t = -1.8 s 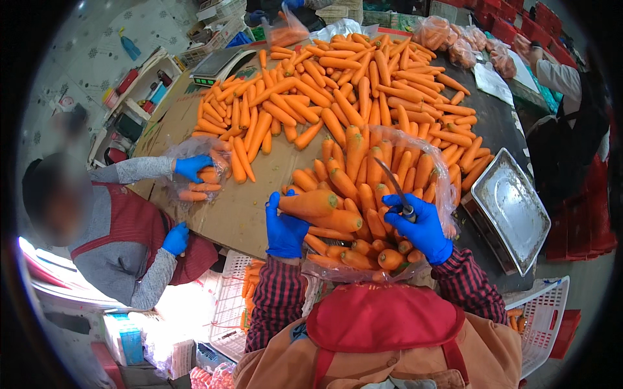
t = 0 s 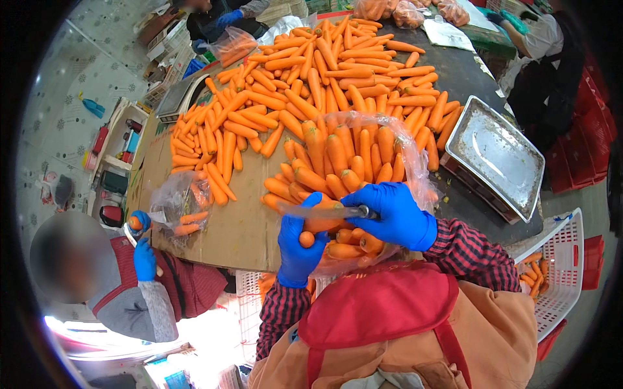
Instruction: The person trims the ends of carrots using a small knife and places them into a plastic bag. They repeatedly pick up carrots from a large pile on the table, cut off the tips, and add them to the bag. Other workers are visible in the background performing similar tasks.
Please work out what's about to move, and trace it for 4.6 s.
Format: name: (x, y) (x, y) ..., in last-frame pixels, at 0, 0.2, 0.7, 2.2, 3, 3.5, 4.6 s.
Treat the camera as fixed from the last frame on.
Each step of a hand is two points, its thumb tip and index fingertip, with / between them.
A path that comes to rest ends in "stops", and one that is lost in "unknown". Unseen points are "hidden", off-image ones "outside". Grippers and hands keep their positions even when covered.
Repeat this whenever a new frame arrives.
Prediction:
small curved knife: (331, 212) (317, 223) (387, 148) (389, 176) (380, 178) (380, 180) (384, 165)
pair of carrots: (319, 219) (314, 217) (299, 201) hidden hidden hidden hidden
pair of carrots: hidden hidden hidden (329, 203) (294, 200) (299, 205) (308, 207)
left hand: (323, 226)/(313, 199) (324, 228)/(311, 200) (311, 212)/(306, 188) (342, 212)/(325, 191) (272, 188)/(276, 176) (269, 190)/(289, 177) (282, 190)/(303, 185)
right hand: (351, 222)/(344, 202) (350, 219)/(347, 208) (398, 166)/(403, 165) (389, 192)/(390, 184) (388, 195)/(390, 186) (387, 197)/(390, 189) (398, 179)/(398, 174)

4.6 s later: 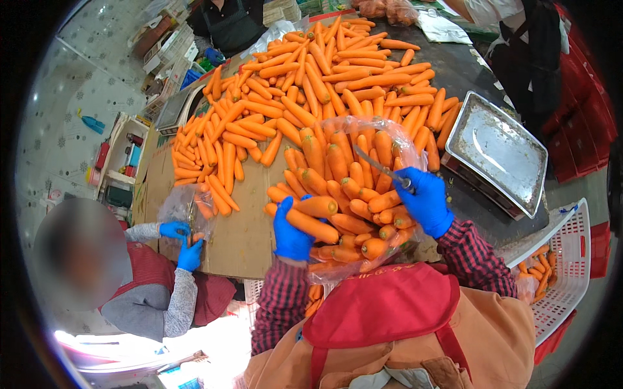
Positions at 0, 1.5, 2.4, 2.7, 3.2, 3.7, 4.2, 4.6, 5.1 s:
small curved knife: (384, 169) (383, 186) (400, 187) (393, 184) (383, 182) (331, 210) (361, 183) (384, 191) (397, 194)
pair of carrots: (310, 215) (304, 200) (288, 64) hidden hidden hidden hidden hidden hidden
thick tapered carrot: hidden (313, 151) (313, 151) (311, 158) (299, 162) (330, 229) (305, 230) (302, 213) (320, 75)
left hand: (283, 199)/(303, 193) (269, 200)/(283, 186) (236, 87)/(252, 76) (306, 152)/(303, 150) (300, 163)/(297, 138) (328, 232)/(336, 213) (283, 214)/(321, 201) (281, 203)/(304, 189) (338, 192)/(333, 171)
right hand: (398, 183)/(398, 178) (383, 195)/(384, 189) (391, 195)/(392, 187) (389, 196)/(390, 188) (386, 195)/(387, 188) (363, 213)/(359, 203) (378, 197)/(384, 193) (382, 200)/(384, 194) (387, 198)/(388, 191)

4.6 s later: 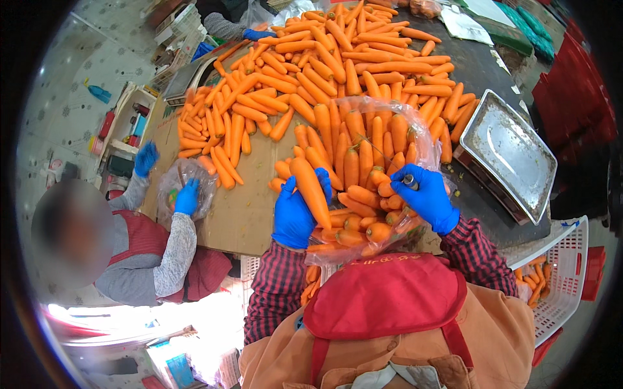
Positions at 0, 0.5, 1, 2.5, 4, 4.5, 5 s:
small curved knife: (397, 176) (410, 180) (416, 177) (407, 183) (346, 190) (350, 184) (345, 188)
thick tapered carrot: (311, 191) (342, 52) stops
pair of long carrots: hidden hidden (333, 189) (367, 29) stops
pair of carrots: hidden hidden hidden (314, 173) (336, 182) (334, 188) (326, 199)
left hand: (289, 178)/(314, 166) (350, 172)/(346, 150) (313, 185)/(313, 178) (316, 157)/(289, 147) (314, 163)/(340, 155) (350, 220)/(340, 182) (346, 218)/(333, 190)
right hand: (395, 185)/(397, 179) (399, 184)/(401, 176) (403, 183)/(405, 176) (395, 189)/(398, 182) (354, 213)/(364, 185) (372, 193)/(375, 176) (372, 195)/(372, 181)

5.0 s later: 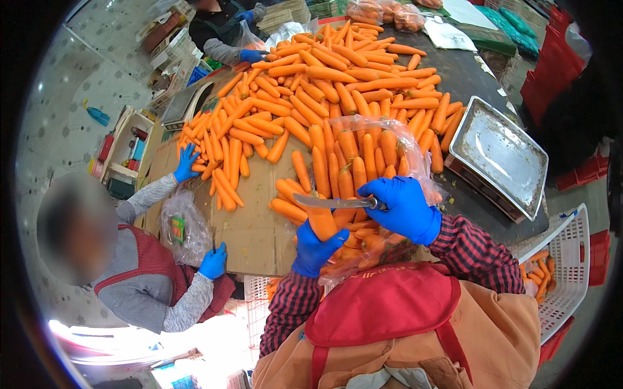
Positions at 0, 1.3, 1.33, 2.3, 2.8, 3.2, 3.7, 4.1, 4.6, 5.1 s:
small curved knife: (341, 203) (409, 180) (410, 182) (377, 185) (376, 188) (378, 186) (344, 209) (344, 210) (366, 182) (327, 211)
pair of carrots: (324, 216) (312, 57) (316, 57) (336, 83) stops
pair of carrots: hidden hidden hidden (298, 187) (281, 210) (277, 208) (300, 203) (303, 207) (314, 211) (325, 215)
left hand: (344, 232)/(330, 206) (264, 89)/(269, 75) (269, 99)/(270, 86) (318, 199)/(281, 184) (284, 213)/(268, 200) (274, 223)/(287, 186) (310, 225)/(315, 196) (318, 230)/(322, 204) (333, 236)/(332, 208) (335, 235)/(320, 209)
right hand: (367, 209)/(365, 196) (401, 185)/(401, 180) (401, 187)/(401, 181) (391, 197)/(390, 192) (390, 199)/(390, 194) (391, 199)/(392, 191) (373, 206)/(367, 195) (374, 200)/(376, 196) (388, 189)/(386, 178) (367, 200)/(365, 194)

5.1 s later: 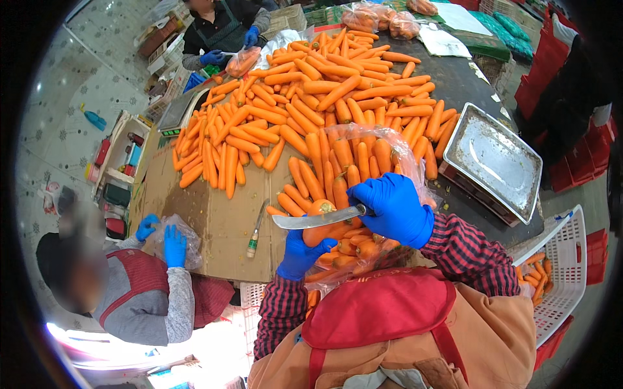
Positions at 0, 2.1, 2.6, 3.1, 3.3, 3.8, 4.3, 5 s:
small curved knife: (323, 219) (391, 193) (395, 196) (380, 199) (358, 211) (322, 237) (352, 180) (317, 222)
pair of carrots: hidden (292, 219) (290, 205) (300, 209) (304, 208) (319, 206) (318, 214) (317, 207)
left hand: (331, 242)/(316, 217) (297, 207)/(286, 209) (263, 198)/(270, 182) (270, 192)/(286, 187) (274, 193)/(288, 189) (287, 192)/(304, 188) (287, 196)/(305, 191) (332, 218)/(307, 191)
right hand: (363, 207)/(361, 202) (396, 204)/(397, 202) (395, 205)/(396, 201) (389, 211)/(391, 204) (379, 217)/(379, 209) (358, 214)/(349, 201) (384, 187)/(377, 175) (354, 213)/(355, 207)

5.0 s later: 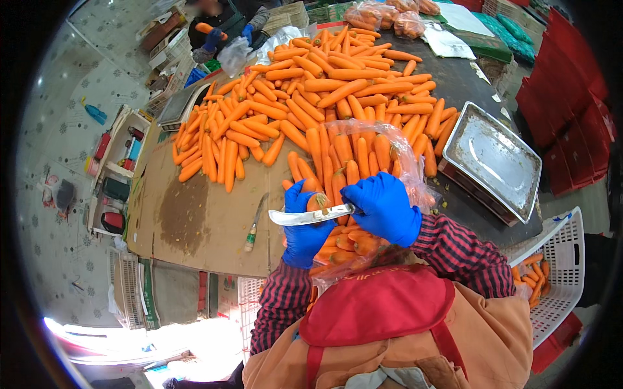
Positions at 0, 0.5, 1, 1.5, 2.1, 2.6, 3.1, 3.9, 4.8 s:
small curved knife: (315, 216) (369, 156) (406, 167) (385, 180) (384, 184) (401, 188) (390, 171) (377, 179) (386, 169)
pair of carrots: (316, 201) (314, 213) (309, 102) hidden hidden hidden hidden hidden hidden
long carrot: hidden (311, 177) (311, 177) (311, 177) (311, 196) (327, 205) (312, 195) hidden hidden
short carrot: hidden (296, 189) (296, 189) (302, 199) (288, 187) (303, 181) (293, 196) (276, 222) (285, 246)
left hand: (330, 212)/(307, 184) (328, 222)/(319, 202) (273, 93)/(279, 92) (302, 174)/(290, 183) (282, 180)/(291, 187) (291, 178)/(308, 176) (302, 194)/(305, 181) (265, 225)/(281, 216) (271, 256)/(284, 232)
right hand: (352, 208)/(354, 201) (391, 166)/(394, 164) (409, 184)/(411, 181) (393, 194)/(395, 190) (390, 198)/(393, 196) (384, 201)/(385, 196) (376, 213)/(370, 194) (373, 222)/(369, 204) (381, 210)/(375, 191)

